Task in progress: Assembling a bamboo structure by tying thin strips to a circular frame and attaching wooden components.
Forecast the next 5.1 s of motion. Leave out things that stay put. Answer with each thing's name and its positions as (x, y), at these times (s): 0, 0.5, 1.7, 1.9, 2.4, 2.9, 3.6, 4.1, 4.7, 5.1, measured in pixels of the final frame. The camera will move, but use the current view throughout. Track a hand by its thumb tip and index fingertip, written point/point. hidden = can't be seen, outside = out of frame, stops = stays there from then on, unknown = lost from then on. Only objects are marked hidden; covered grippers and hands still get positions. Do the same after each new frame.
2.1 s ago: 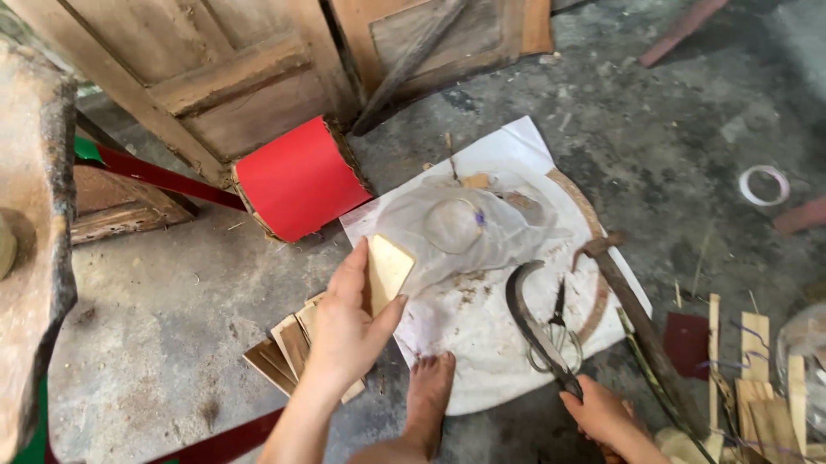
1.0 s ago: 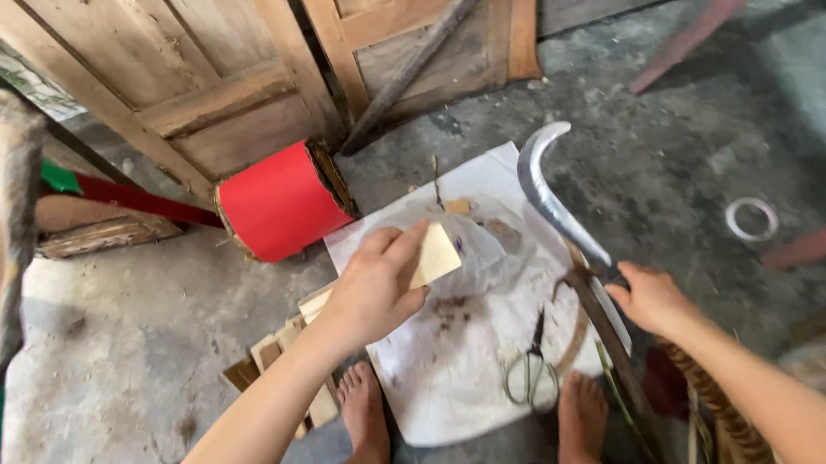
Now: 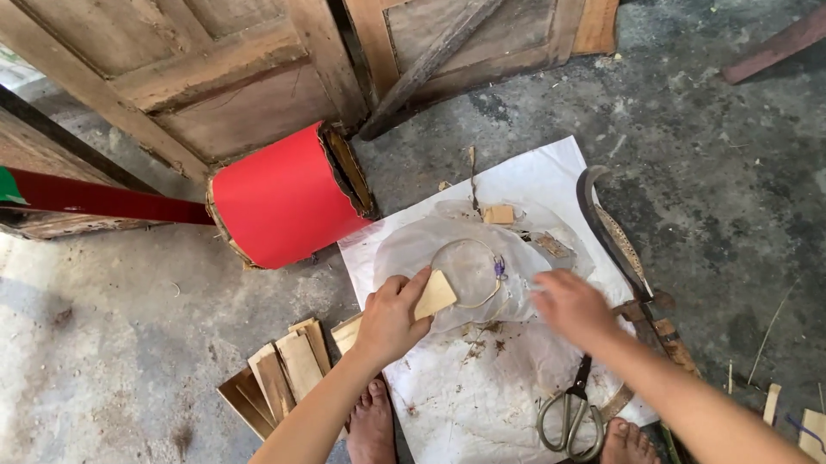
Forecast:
pale wooden slat: (394, 313) (404, 306) (395, 302) (397, 301) (401, 297) (406, 293) (405, 335) (403, 360) (419, 323) (405, 324)
bamboo ring with purple tie: (465, 273) (479, 282) (537, 251) (537, 250) (521, 251) (538, 243) (527, 257) (490, 323) (492, 298) (479, 289)
left hand: (427, 321)/(425, 270) (436, 316)/(426, 269) (394, 270)/(389, 259) (393, 269)/(390, 261) (393, 261)/(392, 258) (398, 252)/(394, 250) (396, 297)/(404, 303) (395, 317)/(403, 309) (444, 333)/(431, 287) (437, 330)/(426, 285)
right hand: (535, 297)/(536, 281) (504, 286)/(512, 272) (554, 244)/(554, 248) (555, 242)/(555, 249) (541, 241)/(539, 242) (552, 241)/(548, 252) (545, 247)/(545, 259) (504, 300)/(506, 298) (514, 281)/(515, 284) (501, 286)/(508, 281)

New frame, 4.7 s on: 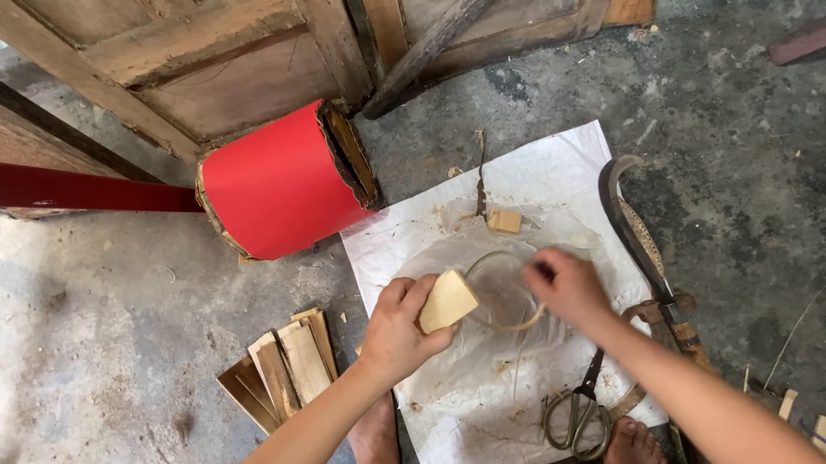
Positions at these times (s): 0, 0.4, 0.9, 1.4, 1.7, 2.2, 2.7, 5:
pale wooden slat: (426, 316) (409, 314) (446, 301) (444, 297) (434, 299) (438, 296) (441, 298) outside
bamboo ring with purple tie: (503, 291) (491, 281) (523, 271) (515, 292) (507, 301) (498, 309) (495, 303) (591, 318)
left hand: (453, 328)/(440, 279) (445, 323)/(433, 274) (482, 307)/(478, 264) (476, 308)/(478, 267) (489, 306)/(491, 294) (486, 310)/(490, 304) (482, 308)/(492, 301) outside
right hand: (527, 272)/(528, 275) (513, 277)/(520, 270) (538, 245)/(539, 236) (509, 263)/(493, 258) (505, 277)/(483, 274) (502, 278)/(481, 268) (506, 328)/(512, 323) (579, 338)/(574, 299)

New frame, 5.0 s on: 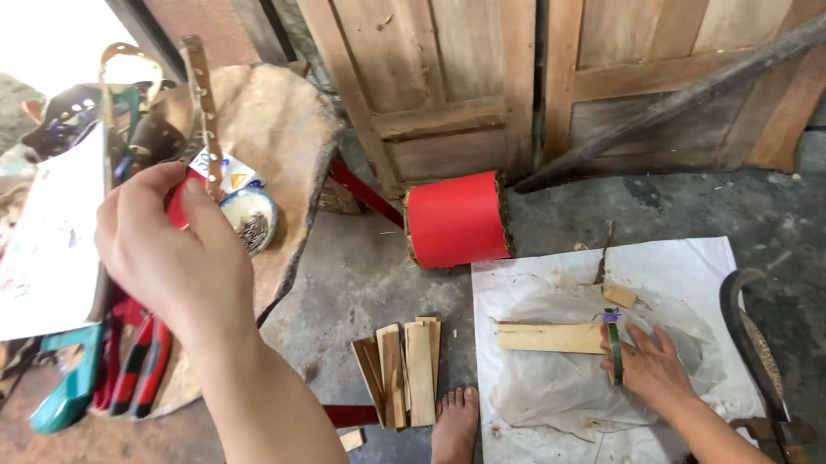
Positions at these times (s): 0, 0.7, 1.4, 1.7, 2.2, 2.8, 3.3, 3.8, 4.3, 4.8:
bamboo ring with purple tie: (614, 348) (532, 310) (528, 311) (537, 314) (536, 315) (536, 315) (537, 316) (539, 313) (546, 316) (535, 317)
left hand: (181, 181)/(177, 167) (231, 314)/(211, 302) (417, 375)/(408, 374) (443, 325)/(438, 336) (524, 313)/(523, 312) (518, 306)/(515, 290) (522, 296)/(529, 282) (522, 293)/(529, 280) (526, 292)/(528, 282) (521, 298)/(528, 282)
right hand: (602, 365)/(599, 330) (541, 322)/(537, 305) (542, 326)/(531, 300) (540, 324)/(530, 295) (542, 327)/(539, 309) (539, 319)/(534, 312) (547, 303)/(555, 311) (547, 306)/(544, 295) (549, 305)/(544, 300) (539, 303)/(538, 302)

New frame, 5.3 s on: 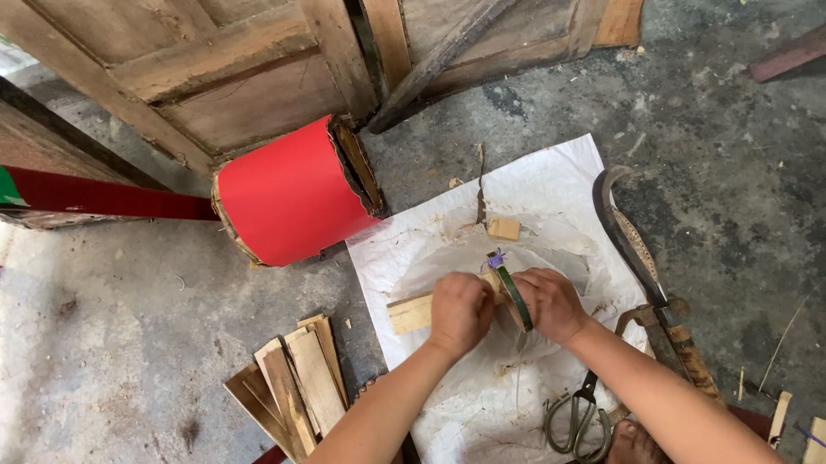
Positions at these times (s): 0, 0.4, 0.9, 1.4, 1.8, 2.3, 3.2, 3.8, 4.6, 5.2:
bamboo ring with purple tie: (511, 293) (511, 296) (495, 304) (478, 303) (501, 299) (500, 303) stops
rusty claw hammer: (666, 353) (666, 353) (666, 353) (666, 353) (666, 353) (666, 353) (666, 353) (666, 353) (682, 380) (675, 365)
right hand: (509, 293)/(509, 285) (519, 288)/(511, 290) (515, 292)/(507, 290) (500, 333)/(501, 329) (506, 331)/(511, 330) (500, 330)/(508, 335) (509, 330)/(505, 328) (510, 330)/(509, 331) (664, 364)/(674, 365) (666, 378)/(681, 369)

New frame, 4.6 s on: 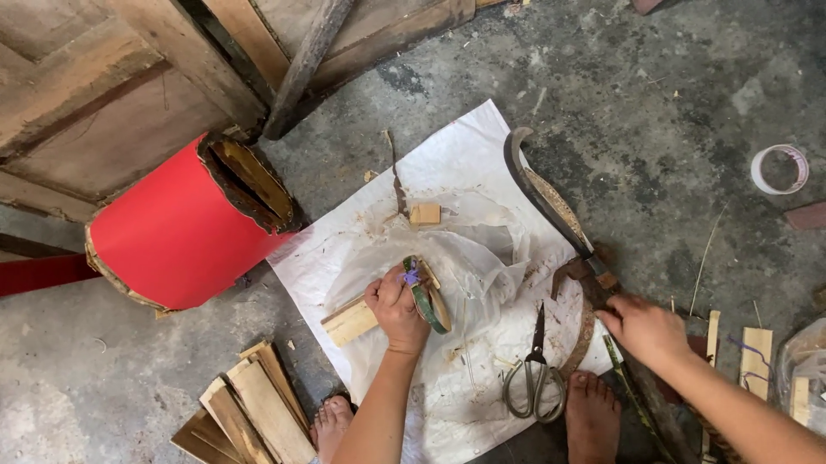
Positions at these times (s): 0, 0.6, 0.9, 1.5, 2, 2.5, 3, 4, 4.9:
rusty claw hammer: (616, 322) (610, 308) (631, 301) (500, 312) (482, 306) (483, 306) (483, 306) (488, 301) (479, 304)
right hand: (599, 310)/(609, 307) (605, 321)/(617, 309) (610, 310)/(625, 289) (505, 327)/(505, 316) (478, 316)/(480, 295) (481, 319)/(485, 298) (479, 318)/(483, 299) (481, 316)/(489, 296) (476, 319)/(484, 302)

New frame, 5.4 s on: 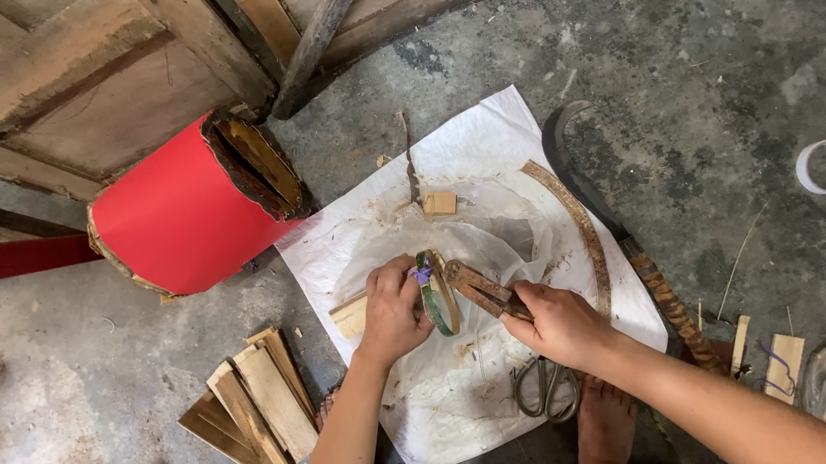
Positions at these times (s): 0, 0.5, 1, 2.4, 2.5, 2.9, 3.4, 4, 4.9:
rusty claw hammer: (511, 302) (508, 299) (499, 301) (494, 295) (495, 297) (491, 297) stops
left hand: (430, 298)/(420, 286) (447, 291)/(432, 273) (439, 281)/(435, 273) (436, 278)/(432, 276) (437, 278)/(433, 276) (433, 280)/(432, 277) (432, 280)/(429, 278) (432, 281)/(432, 273) (436, 281)/(432, 269)

